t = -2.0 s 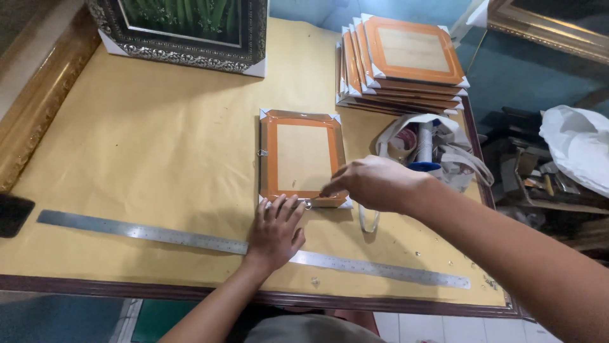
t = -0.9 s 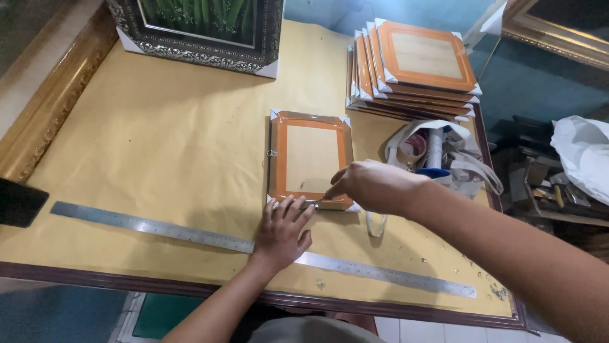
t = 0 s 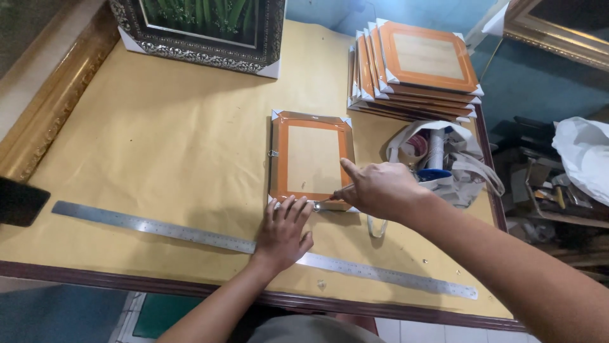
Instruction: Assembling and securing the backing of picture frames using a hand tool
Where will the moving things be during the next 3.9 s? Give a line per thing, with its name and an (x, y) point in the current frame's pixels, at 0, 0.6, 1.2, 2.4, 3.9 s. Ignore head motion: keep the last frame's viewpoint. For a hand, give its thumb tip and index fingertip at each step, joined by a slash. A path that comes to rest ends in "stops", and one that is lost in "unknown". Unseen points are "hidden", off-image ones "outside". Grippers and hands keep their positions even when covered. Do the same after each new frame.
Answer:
right hand: (349, 194)/(343, 162) (367, 195)/(335, 181) (355, 197)/(339, 201) (343, 195)/(342, 200) (348, 192)/(331, 197)

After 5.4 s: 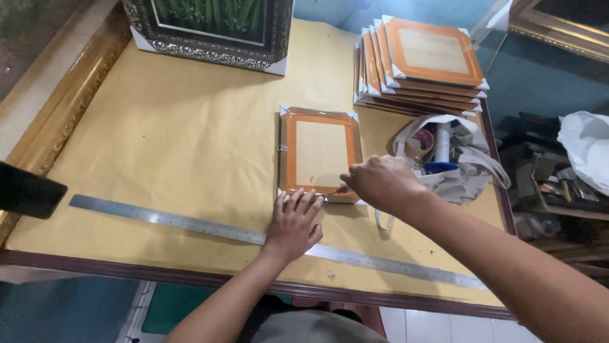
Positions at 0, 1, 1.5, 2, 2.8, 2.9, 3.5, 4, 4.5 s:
right hand: (347, 181)/(358, 183) (353, 177)/(357, 177) (358, 181)/(361, 191) (347, 179)/(359, 192) (364, 183)/(339, 173) (357, 184)/(347, 189) (354, 191)/(348, 190) (360, 193)/(351, 193) (364, 192)/(352, 192)

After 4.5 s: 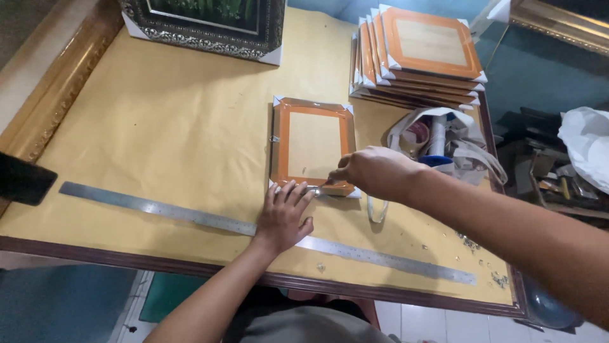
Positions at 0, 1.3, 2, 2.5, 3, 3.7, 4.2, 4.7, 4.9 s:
screwdriver with red and gray handle: (330, 181) (336, 177) (331, 182) (335, 178) (336, 184) (337, 179) (350, 174) (369, 167) (381, 173)
right hand: (353, 183)/(342, 182) (345, 170)/(350, 177) (347, 177)/(352, 178) (335, 167)/(354, 166) (340, 180)/(358, 181) (365, 168)/(338, 183) (364, 154)/(370, 175) (385, 189)/(385, 180) (390, 192)/(395, 184)

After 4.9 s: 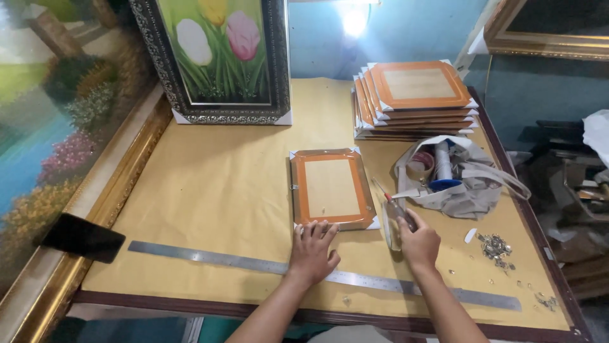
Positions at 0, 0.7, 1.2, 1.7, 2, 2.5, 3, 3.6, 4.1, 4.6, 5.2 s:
small picture frame with orange-taped backing: (331, 188) (331, 188) (331, 188) (331, 188) (331, 188) (326, 192) (224, 176) (184, 163) stops
left hand: (335, 252)/(336, 226) (330, 250)/(333, 225) (335, 250)/(339, 223) (333, 253)/(334, 224) (321, 234)/(303, 212) (290, 230)/(274, 213) (178, 210)/(167, 197) (157, 179)/(135, 173) (172, 179)/(150, 168) (176, 190)/(149, 175) (177, 207)/(159, 192)
right hand: (401, 218)/(406, 210) (362, 226)/(362, 210) (362, 225)/(361, 211) (364, 227)/(363, 212) (370, 225)/(370, 209) (370, 220)/(367, 198) (249, 203)/(253, 182) (207, 190)/(206, 176) (197, 181)/(204, 178) (219, 181)/(217, 174) (251, 188)/(253, 175)

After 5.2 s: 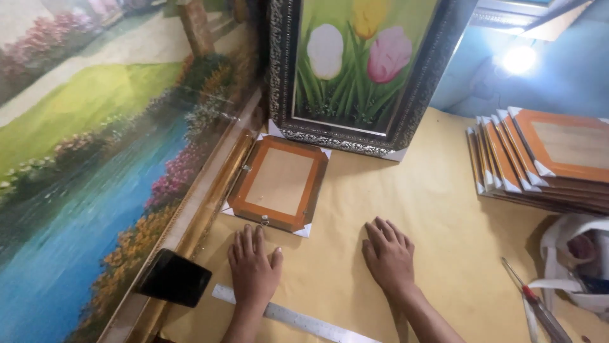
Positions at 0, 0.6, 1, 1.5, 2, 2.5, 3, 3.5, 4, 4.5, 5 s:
small picture frame with orange-taped backing: (574, 146) (574, 146) (574, 146) (574, 146) (574, 146) (564, 149) (559, 142) (595, 208) (519, 227) (451, 276) (447, 275)
left hand: (278, 250)/(259, 228) (281, 252)/(267, 231) (443, 310)/(434, 286) outside (509, 278)/(510, 263) (576, 184)/(548, 164) (551, 173)/(527, 158) (591, 220)/(565, 216) (522, 247)/(530, 255) (442, 249)/(409, 240) (461, 242)/(455, 225)
right hand: (368, 243)/(368, 225) (385, 279)/(381, 258) (515, 325)/(491, 314) (559, 320)/(511, 307) outside outside outside outside (559, 321)/(552, 318) (534, 287)/(535, 302) (506, 337)/outside

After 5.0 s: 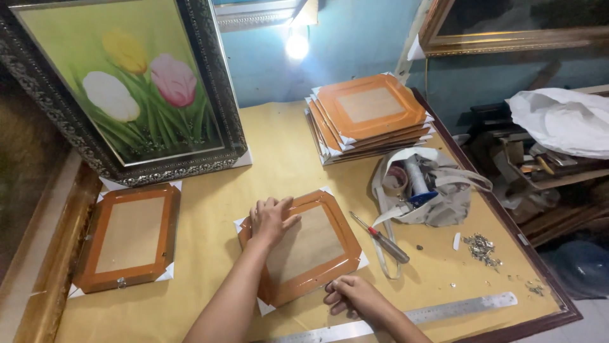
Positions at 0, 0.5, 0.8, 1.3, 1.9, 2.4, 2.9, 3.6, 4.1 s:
screwdriver with red and gray handle: (377, 235) (377, 235) (377, 235) (377, 235) (377, 235) (377, 235) (377, 235) (379, 226) (380, 210)
long steel ruler: (347, 331) (347, 331) (347, 331) (347, 331) outside (345, 319) (420, 260) (436, 253) (433, 255)
left hand: (299, 216)/(294, 203) (336, 263)/(319, 235) (333, 267)/(319, 238) (327, 329)/(322, 320) outside/(310, 333) (308, 324)/(291, 311) (265, 280)/(256, 281) (279, 276)/(244, 286) (277, 276)/(246, 283)
right hand: (335, 281)/(329, 292) (355, 243)/(353, 231) (360, 245)/(362, 226) (328, 316)/(323, 300) outside/(323, 327) (355, 305)/(361, 299) (418, 234)/(435, 247) (379, 235)/(381, 226) (387, 219)/(378, 206)

